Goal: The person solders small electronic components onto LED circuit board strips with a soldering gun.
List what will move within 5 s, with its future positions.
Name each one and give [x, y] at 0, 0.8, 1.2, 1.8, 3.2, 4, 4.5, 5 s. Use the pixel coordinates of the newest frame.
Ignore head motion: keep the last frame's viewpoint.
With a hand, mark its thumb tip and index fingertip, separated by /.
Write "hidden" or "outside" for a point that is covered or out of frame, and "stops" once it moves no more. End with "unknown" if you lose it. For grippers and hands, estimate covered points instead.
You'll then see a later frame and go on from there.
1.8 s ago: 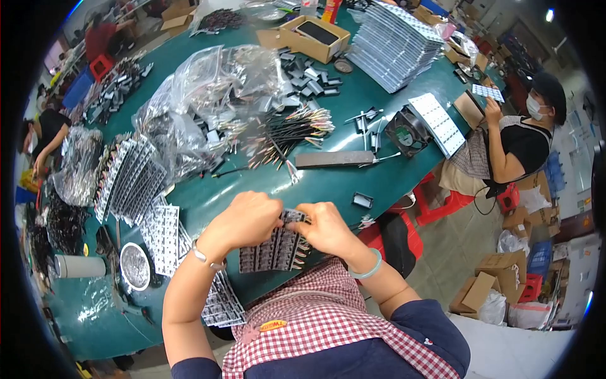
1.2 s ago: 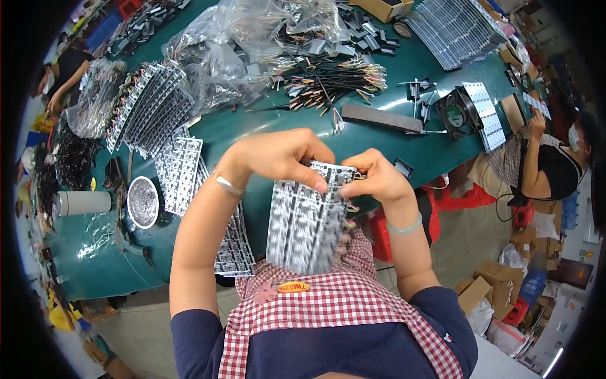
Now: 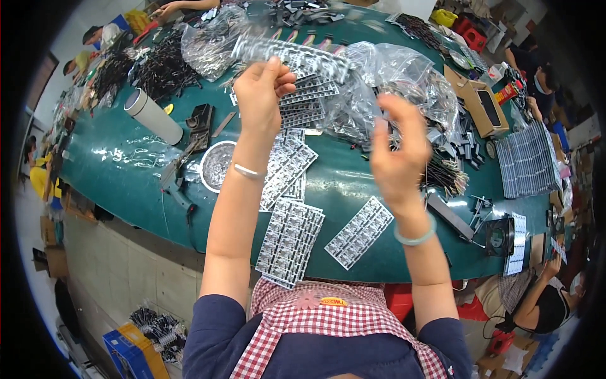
circuit board panel with soldered wires: [295, 59] [275, 85] stops
narrow circuit board strip: [288, 171] [281, 161] [260, 177] [225, 237] stops
stack of wide circuit board panels: [287, 147] [287, 147] [287, 147] [277, 168] [315, 174] [418, 229] [395, 238] [383, 232]
stack of narrow circuit board strips: [289, 242] [289, 242] [289, 242] [289, 242] [267, 256] [278, 183] stops
narrow circuit board strip: [360, 232] [360, 232] [360, 232] [360, 232] [360, 232] [360, 232] [332, 187] [324, 191]
wide circuit board panel: hidden hidden hidden hidden hidden [427, 225] [401, 235] [384, 228]
left hand: [277, 57]/[286, 66] [271, 180]/[256, 161] [240, 195]/[236, 191] [207, 251]/[201, 248] [248, 281]/[246, 265] [247, 216]/[220, 199] [325, 210]/[331, 194] [350, 242]/[345, 224]
right hand: [381, 120]/[384, 103] [298, 147]/[302, 142] [295, 135]/[295, 132] [291, 151]/[306, 129] [336, 159]/[339, 152] [439, 245]/[442, 237] [417, 251]/[421, 246] [400, 245]/[418, 231]

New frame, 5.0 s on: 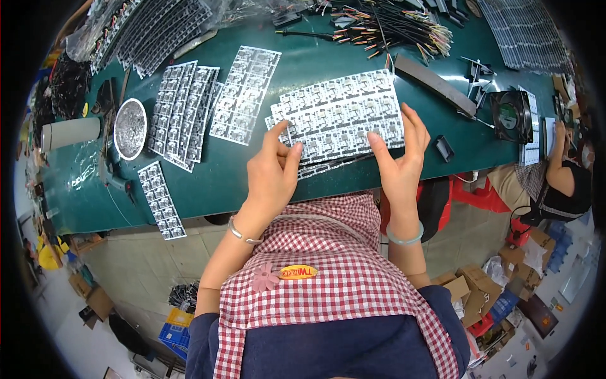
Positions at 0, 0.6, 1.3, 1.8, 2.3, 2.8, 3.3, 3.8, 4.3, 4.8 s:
stack of wide circuit board panels: [336, 123] [327, 122] [316, 127] [322, 129] [323, 130] [323, 130] [323, 130] [324, 129] [320, 134] [320, 134]
wide circuit board panel: [342, 116] [328, 115] [314, 117] [320, 120] [322, 122] [322, 121] [322, 121] [323, 122] [316, 126] [316, 126]
left hand: [300, 147]/[286, 127] [288, 143]/[270, 131] [276, 148]/[261, 137] [284, 152]/[271, 138] [283, 151]/[270, 137] [287, 151]/[269, 136] [286, 153]/[269, 136] [288, 153]/[272, 137] [236, 151]/[223, 142] [258, 158]/[227, 140]
right hand: [371, 136]/[395, 111] [362, 128]/[387, 104] [346, 131]/[371, 104] [355, 135]/[377, 109] [354, 139]/[378, 113] [353, 139]/[378, 113] [353, 139]/[378, 113] [354, 139]/[379, 114] [315, 66]/[318, 36] [267, 60]/[275, 44]

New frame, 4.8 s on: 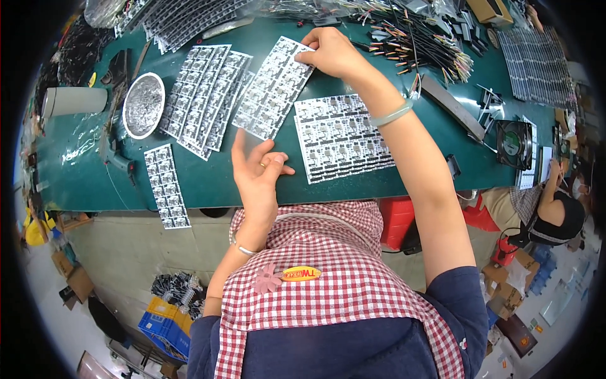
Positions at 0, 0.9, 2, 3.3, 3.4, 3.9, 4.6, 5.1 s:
narrow circuit board strip: [274, 88] [347, 140] [347, 136] [417, 111] [419, 114] [389, 124] [349, 133] [344, 134]
wide circuit board panel: hidden hidden hidden [333, 126] [333, 127] [258, 129] [220, 139] [231, 137]
wide circuit board panel: [339, 131] [339, 131] [339, 131] [414, 120] [416, 122] [387, 134] [349, 133] [343, 133]
left hand: [279, 155]/[246, 132] [301, 143]/[287, 127] [306, 143]/[290, 128] [309, 124]/[294, 106] [309, 124]/[294, 107] [200, 135]/[192, 122] [161, 161]/[160, 148] [171, 155]/[168, 142]
right hand: [297, 58]/[306, 44] [387, 136]/[399, 123] [389, 138]/[400, 126] [447, 144]/[444, 128] [449, 147]/[446, 132] [426, 149]/[426, 132] [389, 137]/[394, 117] [387, 138]/[393, 119]

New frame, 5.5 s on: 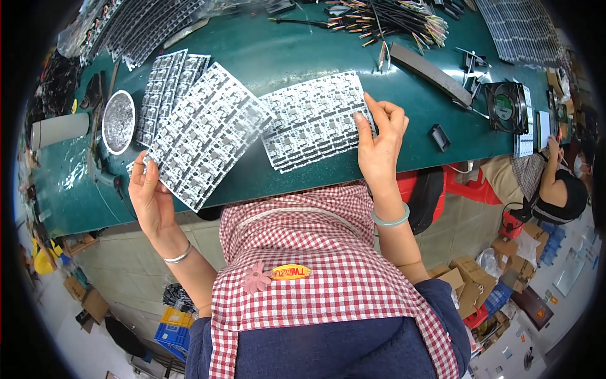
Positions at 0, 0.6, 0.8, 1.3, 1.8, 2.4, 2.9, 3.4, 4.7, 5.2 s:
wide circuit board panel: [209, 135] [219, 133] [224, 131] [234, 128] [306, 109] [312, 104] [312, 105] [304, 110] stops
narrow circuit board strip: hidden hidden hidden hidden [162, 99] [162, 99] [162, 99] [162, 99] [151, 107] [296, 107]
left hand: [150, 160]/[147, 149] [158, 155]/[158, 141] [162, 153]/[162, 139] [171, 144]/[171, 132] [246, 99]/[241, 88] [258, 98]/[245, 83] [264, 101]/[247, 88] [198, 109]/[185, 104] [130, 166]/[135, 159] [246, 156]/[246, 144]
right hand: [356, 118]/[368, 97] [357, 119]/[368, 102] [356, 118]/[368, 101] [357, 119]/[369, 103] [357, 112]/[362, 95] [360, 111]/[368, 92] [360, 113]/[366, 97] [363, 115]/[369, 99] [340, 113]/[351, 105] [354, 114]/[353, 109]

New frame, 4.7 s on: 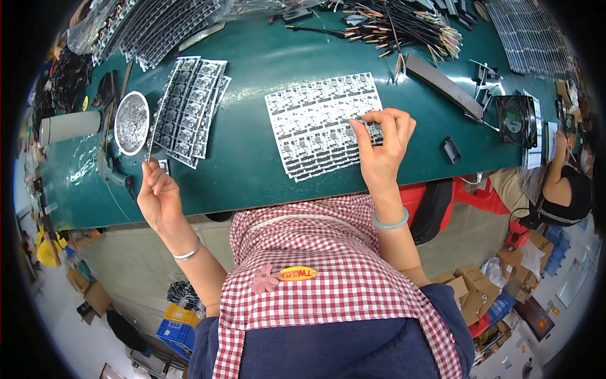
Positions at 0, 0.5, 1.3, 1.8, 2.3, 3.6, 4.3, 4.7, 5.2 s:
narrow circuit board strip: hidden hidden hidden hidden [328, 147] [194, 121] [194, 121] [190, 120] [200, 124]
wide circuit board panel: [324, 118] [324, 118] [330, 115] [354, 106] [330, 40] [329, 120] [327, 121] [307, 127] [307, 127]
narrow circuit board strip: [165, 109] [313, 117] [224, 85] [199, 107] [195, 110] stops
left hand: [142, 167]/[147, 161] [261, 163]/[261, 151] [198, 150]/[198, 143] [199, 147]/[207, 156] [289, 157]/[283, 160] [289, 155]/[279, 156] [290, 155]/[279, 160] [190, 169]/[188, 167] [188, 169]/[193, 173]
right hand: [355, 123]/[366, 116] [369, 125]/[368, 120] [370, 127]/[384, 106] [407, 108]/[409, 94] [373, 45]/[377, 35] [380, 128]/[385, 109] [379, 130]/[385, 111] [321, 91]/[321, 69] [244, 87]/[246, 65]

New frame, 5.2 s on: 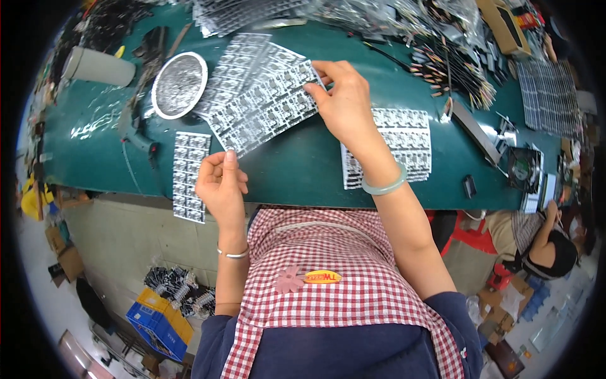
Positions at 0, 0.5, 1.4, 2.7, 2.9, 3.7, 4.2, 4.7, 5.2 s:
narrow circuit board strip: [267, 108] [387, 141] [392, 141] [399, 144] [405, 134] stops
narrow circuit board strip: [262, 92] [262, 92] [262, 92] [262, 92] [262, 92] [255, 91] [357, 124] [386, 149] [385, 148]
left hand: [231, 152]/[234, 157] [340, 158]/[331, 167] [343, 162]/[331, 171] [342, 161]/[329, 170] [327, 158]/[315, 168] [234, 132]/[237, 144] [309, 159]/[303, 166] [338, 161]/[329, 166] [338, 162]/[328, 167]
right hand: [313, 87]/[319, 66] [419, 144]/[429, 128] [418, 144]/[428, 128] [419, 147]/[429, 131] [423, 144]/[431, 129] [290, 60]/[300, 50] [409, 126]/[414, 118] [423, 158]/[429, 151] [420, 159]/[427, 153]

